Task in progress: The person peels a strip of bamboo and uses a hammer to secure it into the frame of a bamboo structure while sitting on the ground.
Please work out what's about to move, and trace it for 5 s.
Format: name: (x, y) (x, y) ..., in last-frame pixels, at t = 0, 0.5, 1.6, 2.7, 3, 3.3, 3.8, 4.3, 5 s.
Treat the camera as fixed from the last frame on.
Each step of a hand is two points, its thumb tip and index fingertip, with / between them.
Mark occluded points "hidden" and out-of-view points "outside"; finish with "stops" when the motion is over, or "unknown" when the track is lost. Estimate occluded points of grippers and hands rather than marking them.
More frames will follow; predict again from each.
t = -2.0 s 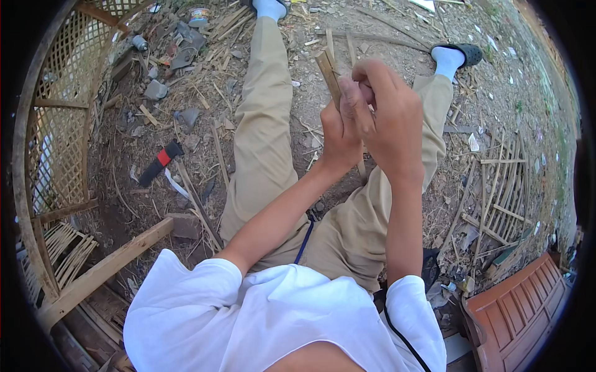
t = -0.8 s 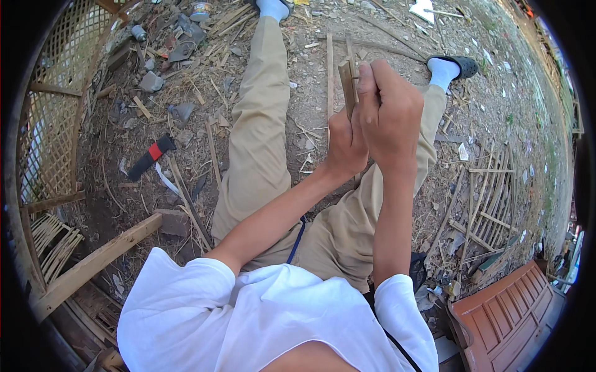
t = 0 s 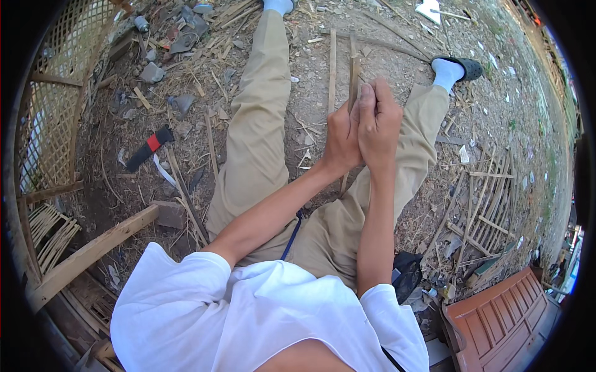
bamboo strip: (352, 104) (374, 109) (376, 111) (366, 107) (367, 107) (362, 109) (355, 109) (369, 122) (352, 118)
left hand: (364, 99)/(367, 111) (379, 104)/(380, 113) (384, 114)/(383, 115) (373, 109)/(375, 114) (375, 106)/(377, 115) (372, 109)/(376, 117) (364, 101)/(370, 114) (388, 127)/(374, 135) (350, 96)/(351, 126)
right hand: (366, 85)/(367, 98) (392, 85)/(384, 103) (400, 83)/(394, 103) (391, 78)/(391, 98) (386, 73)/(378, 85) (383, 79)/(384, 92) (368, 88)/(365, 101) (400, 71)/(390, 80) (374, 71)/(359, 78)

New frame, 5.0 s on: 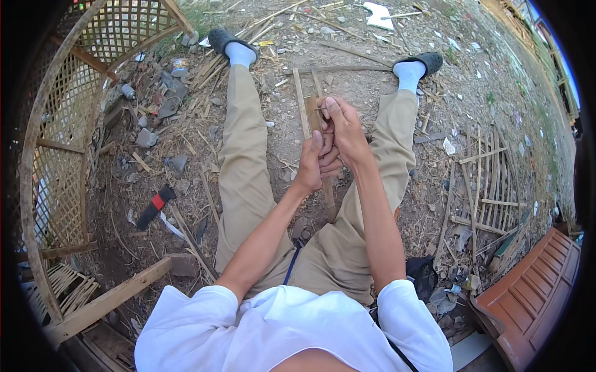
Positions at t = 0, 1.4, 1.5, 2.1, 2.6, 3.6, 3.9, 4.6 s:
bamboo strip: (319, 147) (327, 142) (323, 143) (321, 156) (320, 180) (263, 181) (182, 202) (219, 209)
left hand: (312, 128)/(321, 154) (328, 130)/(333, 154) (320, 126)/(328, 150) (310, 134)/(332, 161) (314, 119)/(321, 127) (179, 102)/(195, 93) (163, 205)/(162, 203) (191, 225)/(189, 206)
right hand: (328, 98)/(317, 109) (348, 113)/(348, 125) (359, 122)/(355, 136) (315, 108)/(329, 109) (316, 143)/(332, 133) (267, 107)/(284, 89) (149, 165)/(157, 153) (150, 231)/(142, 219)

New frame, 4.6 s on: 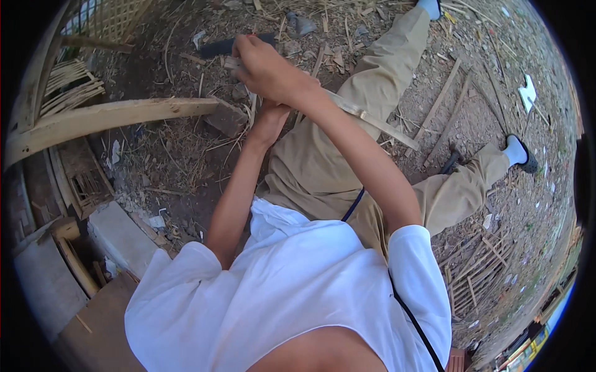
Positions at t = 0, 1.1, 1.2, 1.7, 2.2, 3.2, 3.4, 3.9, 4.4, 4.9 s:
bamboo strip: (340, 104) (478, 235) (475, 252) (485, 198) (492, 87) (491, 91) (493, 95) (492, 104) (491, 105) (486, 104)
machete with black handle: hidden (485, 167) (481, 182) (494, 204) (524, 164) (523, 97) (525, 100) (527, 110) stops
left hand: (301, 96)/(304, 76) (474, 240)/(465, 239) (473, 251)/(464, 248) (486, 202)/(490, 198) (498, 89)/(501, 78) (510, 72)/(515, 59) (523, 72)/(522, 61) (527, 82)/(523, 71) stops
right hand: (236, 67)/(239, 50) (460, 175)/(466, 175) (459, 180)/(465, 182) (485, 206)/(481, 211) (495, 177)/(487, 183) (499, 138)/(487, 144) (501, 143)/(487, 145) (505, 149)/(489, 150) (503, 150)/(488, 152) (501, 154)/(489, 157)

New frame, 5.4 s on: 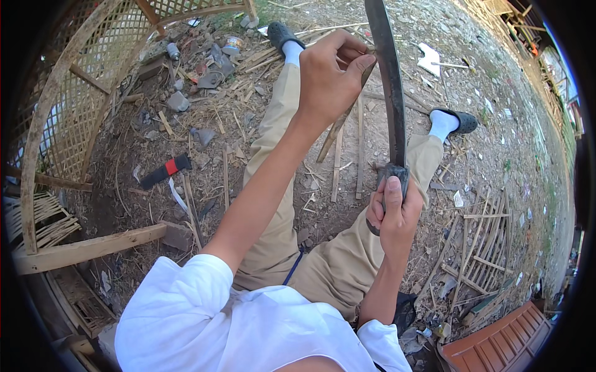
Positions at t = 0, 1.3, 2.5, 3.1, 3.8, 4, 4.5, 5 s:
bamboo strip: (341, 117) (349, 105) (352, 106) (349, 107) (352, 105) (348, 104) (345, 99) (344, 98)
machete with black handle: (395, 107) (406, 119) (400, 132) (399, 135) (400, 124) (397, 121) (387, 121) (383, 120)
left hand: (371, 60)/(363, 54) (364, 33)/(357, 31) (435, 75)/(462, 51) (434, 87)/(438, 78) (410, 22)/(408, 21) (430, 5)/(425, 2) (418, 22)/(421, 28) (389, 34)/(389, 41)
right hand: (393, 176)/(383, 189) (407, 182)/(400, 199) (397, 192)/(396, 201) (394, 193)/(393, 200) (398, 190)/(395, 202) (395, 189)/(392, 202) (389, 184)/(387, 199) (394, 179)/(391, 197)

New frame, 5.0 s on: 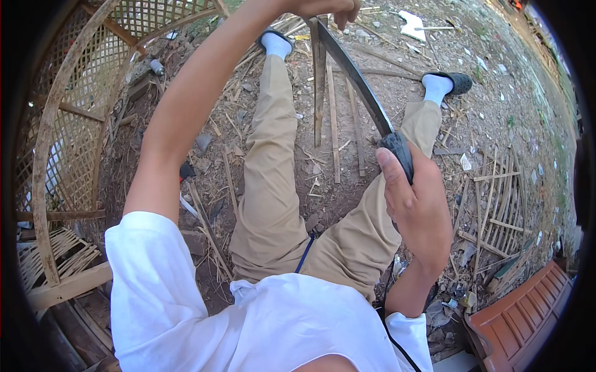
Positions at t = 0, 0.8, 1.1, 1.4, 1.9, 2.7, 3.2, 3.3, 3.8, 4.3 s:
bamboo strip: (319, 79) (319, 78) (315, 78) (317, 84) (326, 82) (312, 87) (331, 98) (329, 93) (304, 76) (311, 65)
machete with black handle: (365, 93) (357, 82) (339, 107) (339, 114) (345, 118) (346, 121) (365, 127) (368, 123) (350, 93) (355, 73)
left hand: (356, 7)/(359, 15) (342, 13)/(335, 19) (337, 45)/(332, 50) (336, 46)/(331, 51) (345, 55)/(339, 56) (322, 68)/(316, 66) (339, 74)/(328, 74) (331, 75)/(319, 76) (302, 59)/(296, 63) (305, 50)/(300, 55)
right hand: (383, 151)/(386, 169) (369, 129)/(377, 154) (354, 144)/(363, 163) (350, 153)/(358, 169) (358, 156)/(362, 169) (366, 163)/(373, 167) (390, 170)/(399, 170) (394, 161)/(402, 162) (385, 123)/(393, 125) (393, 95)/(398, 94)

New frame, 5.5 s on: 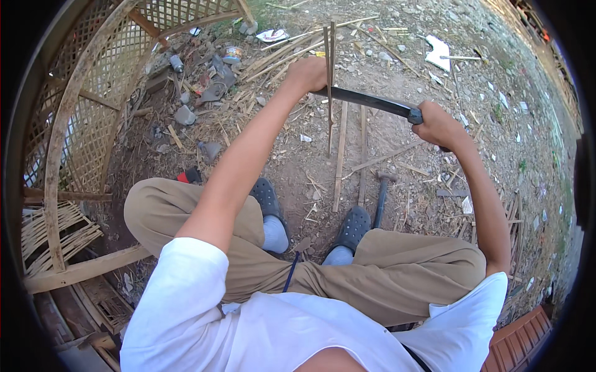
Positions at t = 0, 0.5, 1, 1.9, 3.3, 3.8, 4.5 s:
bamboo strip: (330, 88) (336, 65) (301, 53) (330, 49) (316, 81) (314, 74) (309, 76)
machete with black handle: (374, 102) (377, 90) (310, 87) (283, 56) (270, 93) (270, 87) (269, 88)
hammer with dark handle: (381, 199) (381, 199) (381, 199) (381, 199) (350, 102) (346, 101) (350, 90)
left hand: (326, 71)/(322, 70) (283, 51)/(273, 55) (318, 102)/(329, 117) (266, 91)/(254, 90) (227, 109)/(226, 91) (234, 109)/(231, 93) (230, 109)/(227, 96)
right hand: (417, 126)/(422, 122) (385, 134)/(397, 136) (301, 124)/(311, 115) (391, 199)/(402, 194) (360, 126)/(367, 128) (354, 130)/(364, 129) (353, 126)/(363, 126)

